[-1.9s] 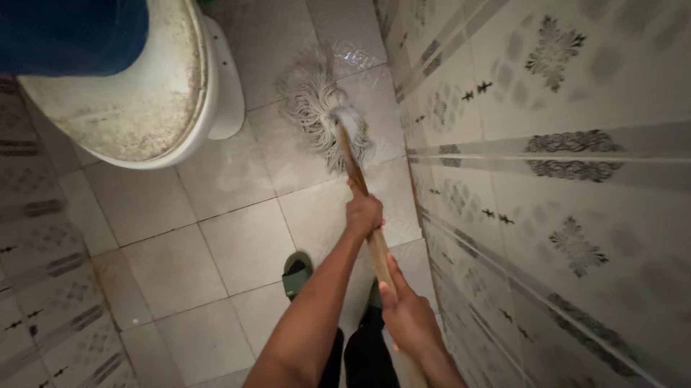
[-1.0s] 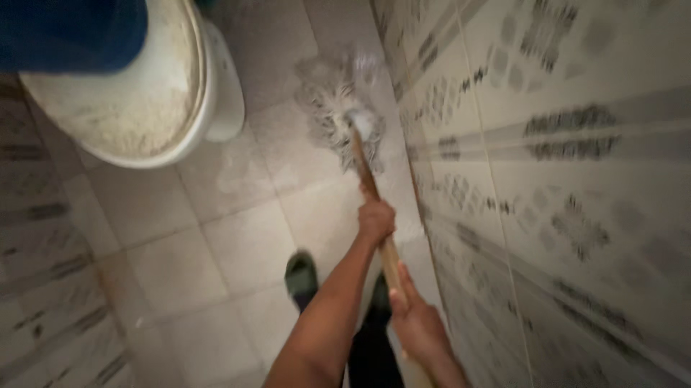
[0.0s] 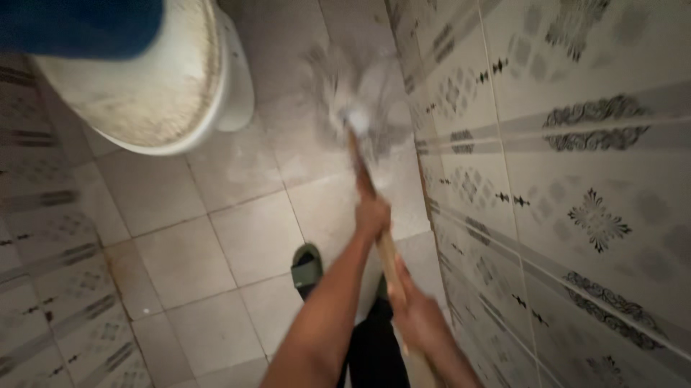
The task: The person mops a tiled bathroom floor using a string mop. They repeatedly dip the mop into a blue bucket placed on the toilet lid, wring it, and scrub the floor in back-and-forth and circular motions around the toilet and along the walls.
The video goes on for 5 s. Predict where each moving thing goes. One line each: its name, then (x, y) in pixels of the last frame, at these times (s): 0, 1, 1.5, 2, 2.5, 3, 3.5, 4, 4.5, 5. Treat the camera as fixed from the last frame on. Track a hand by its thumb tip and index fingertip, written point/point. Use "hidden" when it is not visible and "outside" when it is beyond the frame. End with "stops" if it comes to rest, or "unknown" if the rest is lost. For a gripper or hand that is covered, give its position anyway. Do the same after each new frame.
string mop with wooden handle: (366, 185) (327, 195) (381, 183) (369, 198) (275, 218) (276, 207) (356, 200) (230, 222) (327, 192) (363, 195)
left hand: (381, 199)/(352, 184) (353, 222)/(346, 209) (401, 198)/(391, 178) (403, 217)/(374, 187) (310, 232)/(280, 201) (317, 219)/(286, 199) (395, 216)/(358, 183) (270, 236)/(239, 211) (370, 205)/(335, 189) (392, 205)/(355, 182)
right hand: (390, 289)/(402, 255) (358, 289)/(369, 261) (449, 322)/(452, 301) (393, 281)/(392, 250) (282, 306)/(295, 268) (293, 288)/(305, 258) (371, 288)/(384, 249) (231, 312)/(261, 268) (356, 278)/(364, 242) (394, 282)/(404, 237)

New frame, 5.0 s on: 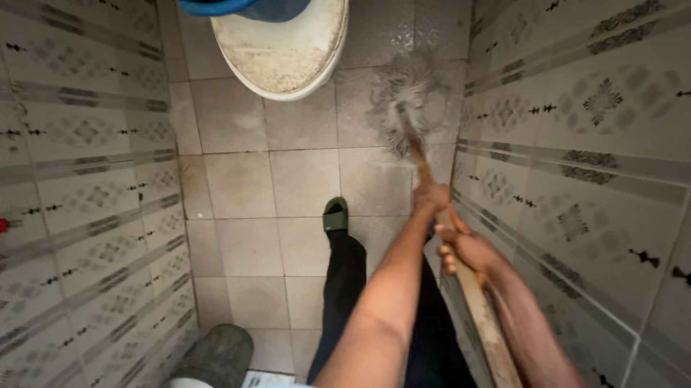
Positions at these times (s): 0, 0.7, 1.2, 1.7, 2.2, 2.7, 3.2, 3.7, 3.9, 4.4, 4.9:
string mop with wooden handle: (424, 172) (373, 163) (464, 163) (355, 177) (411, 177) (450, 190) (332, 178) (427, 182) (467, 187) (374, 196) (326, 199)
left hand: (440, 186)/(414, 162) (387, 179)/(364, 159) (479, 185)/(454, 158) (371, 191)/(350, 170) (424, 196)/(402, 169) (459, 211)/(442, 185) (347, 196)/(326, 176) (439, 199)/(416, 174) (482, 207)/(458, 176) (390, 212)/(370, 189) (343, 212)/(324, 190)
right hand: (438, 231)/(448, 207) (386, 217)/(387, 200) (481, 224)/(487, 206) (368, 234)/(377, 212) (425, 236)/(430, 217) (458, 250)/(468, 229) (343, 233)/(352, 212) (440, 242)/(447, 224) (478, 250)/(486, 229) (382, 256)/(393, 232) (336, 257)/(346, 234)

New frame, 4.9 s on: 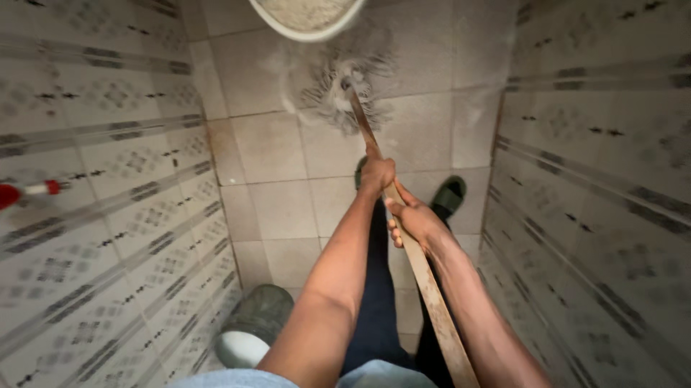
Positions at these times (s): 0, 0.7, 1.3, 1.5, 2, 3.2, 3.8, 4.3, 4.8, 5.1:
string mop with wooden handle: (371, 147) (527, 149) (400, 136) (392, 139) (480, 148) (469, 129) (439, 119) (409, 122) (441, 158) (430, 117)
left hand: (388, 162)/(365, 141) (547, 169)/(513, 136) (417, 155)/(394, 131) (407, 160)/(384, 131) (496, 168)/(473, 136) (482, 148)/(459, 119) (452, 139)/(427, 114) (420, 144)/(397, 122) (453, 183)/(440, 169) (441, 139)/(431, 133)
right hand: (389, 205)/(396, 182) (552, 215)/(555, 191) (419, 198)/(420, 184) (409, 199)/(418, 183) (493, 211)/(501, 200) (483, 192)/(488, 170) (451, 180)/(460, 156) (432, 189)/(434, 165) (463, 221)/(466, 199) (440, 158)/(431, 160)

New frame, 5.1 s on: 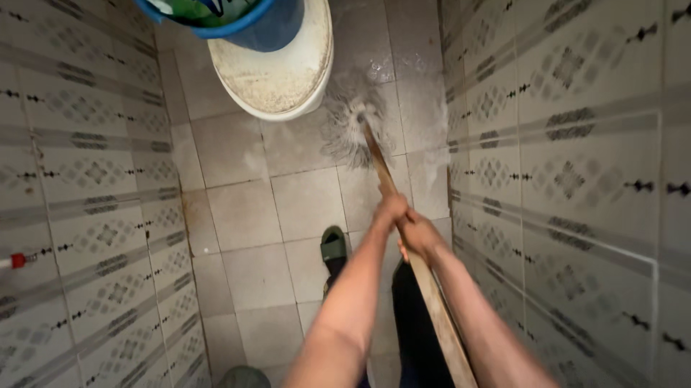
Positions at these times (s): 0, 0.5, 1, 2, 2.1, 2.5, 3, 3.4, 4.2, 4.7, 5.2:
string mop with wooden handle: (387, 182) (386, 226) (396, 185) (303, 242) (291, 234) (254, 197) (255, 203) (236, 199) (219, 174) (174, 144) (157, 143)
left hand: (399, 200)/(391, 196) (399, 251)/(399, 250) (409, 210)/(409, 211) (320, 253)/(303, 238) (307, 250)/(290, 236) (273, 211)/(256, 201) (276, 213)/(258, 201) (262, 210)/(244, 195) (238, 185)/(224, 168) (140, 186)/(162, 180) (115, 155)/(141, 151)
right hand: (397, 214)/(392, 217) (391, 265)/(387, 261) (398, 225)/(393, 227) (303, 283)/(310, 273) (292, 269)/(302, 263) (257, 229)/(265, 225) (245, 233)/(253, 233) (221, 232)/(231, 230) (203, 204)/(216, 200) (188, 141)/(203, 133) (173, 113)/(187, 111)

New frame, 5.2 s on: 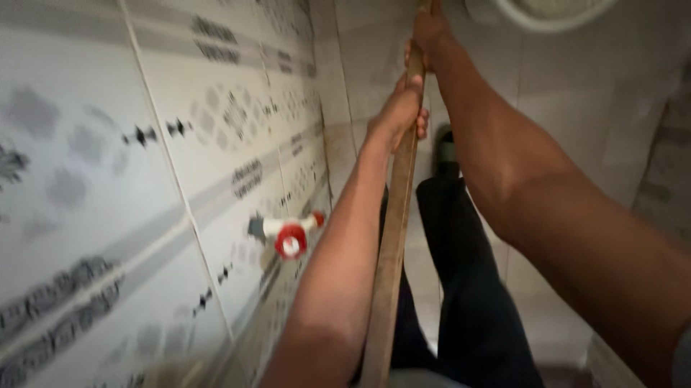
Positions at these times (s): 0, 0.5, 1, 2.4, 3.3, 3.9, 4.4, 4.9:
string mop with wooden handle: (417, 59) (429, 10) outside outside outside (428, 11) outside (422, 50)
left hand: (416, 77)/(418, 72) (420, 55)/(421, 57) outside (407, 34)/(398, 34) (430, 36)/(415, 30) (415, 64)/(403, 56) (435, 25)/(426, 18) (415, 122)/(399, 118)
right hand: (424, 15)/(427, 12) (429, 3)/outside outside (404, 5)/(413, 11) (426, 6)/(431, 0) (411, 32)/(426, 17) outside (406, 75)/(424, 48)

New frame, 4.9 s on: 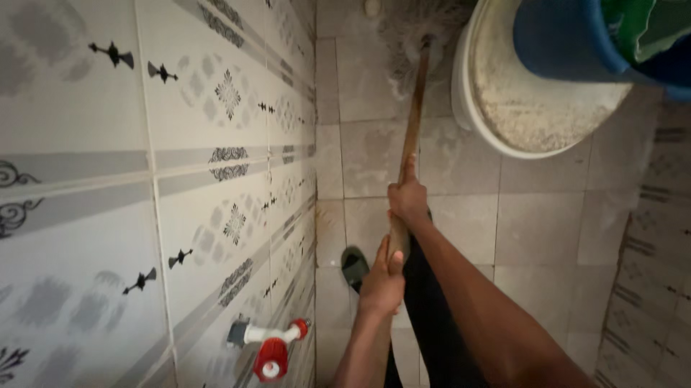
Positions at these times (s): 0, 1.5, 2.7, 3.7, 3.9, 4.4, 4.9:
string mop with wooden handle: (408, 170) (403, 123) (380, 210) (386, 174) (390, 140) (408, 137) (410, 92)
left hand: (400, 244)/(385, 231) (407, 190)/(392, 177) (378, 297)/(366, 282) (386, 250)/(374, 237) (389, 211)/(377, 200) (413, 206)/(394, 188) (415, 153)/(399, 145)
right hand: (394, 183)/(411, 161) (392, 133)/(404, 114) (369, 227)/(388, 195) (377, 196)/(397, 165) (383, 148)/(402, 123) (399, 149)/(418, 117) (398, 96)/(414, 72)

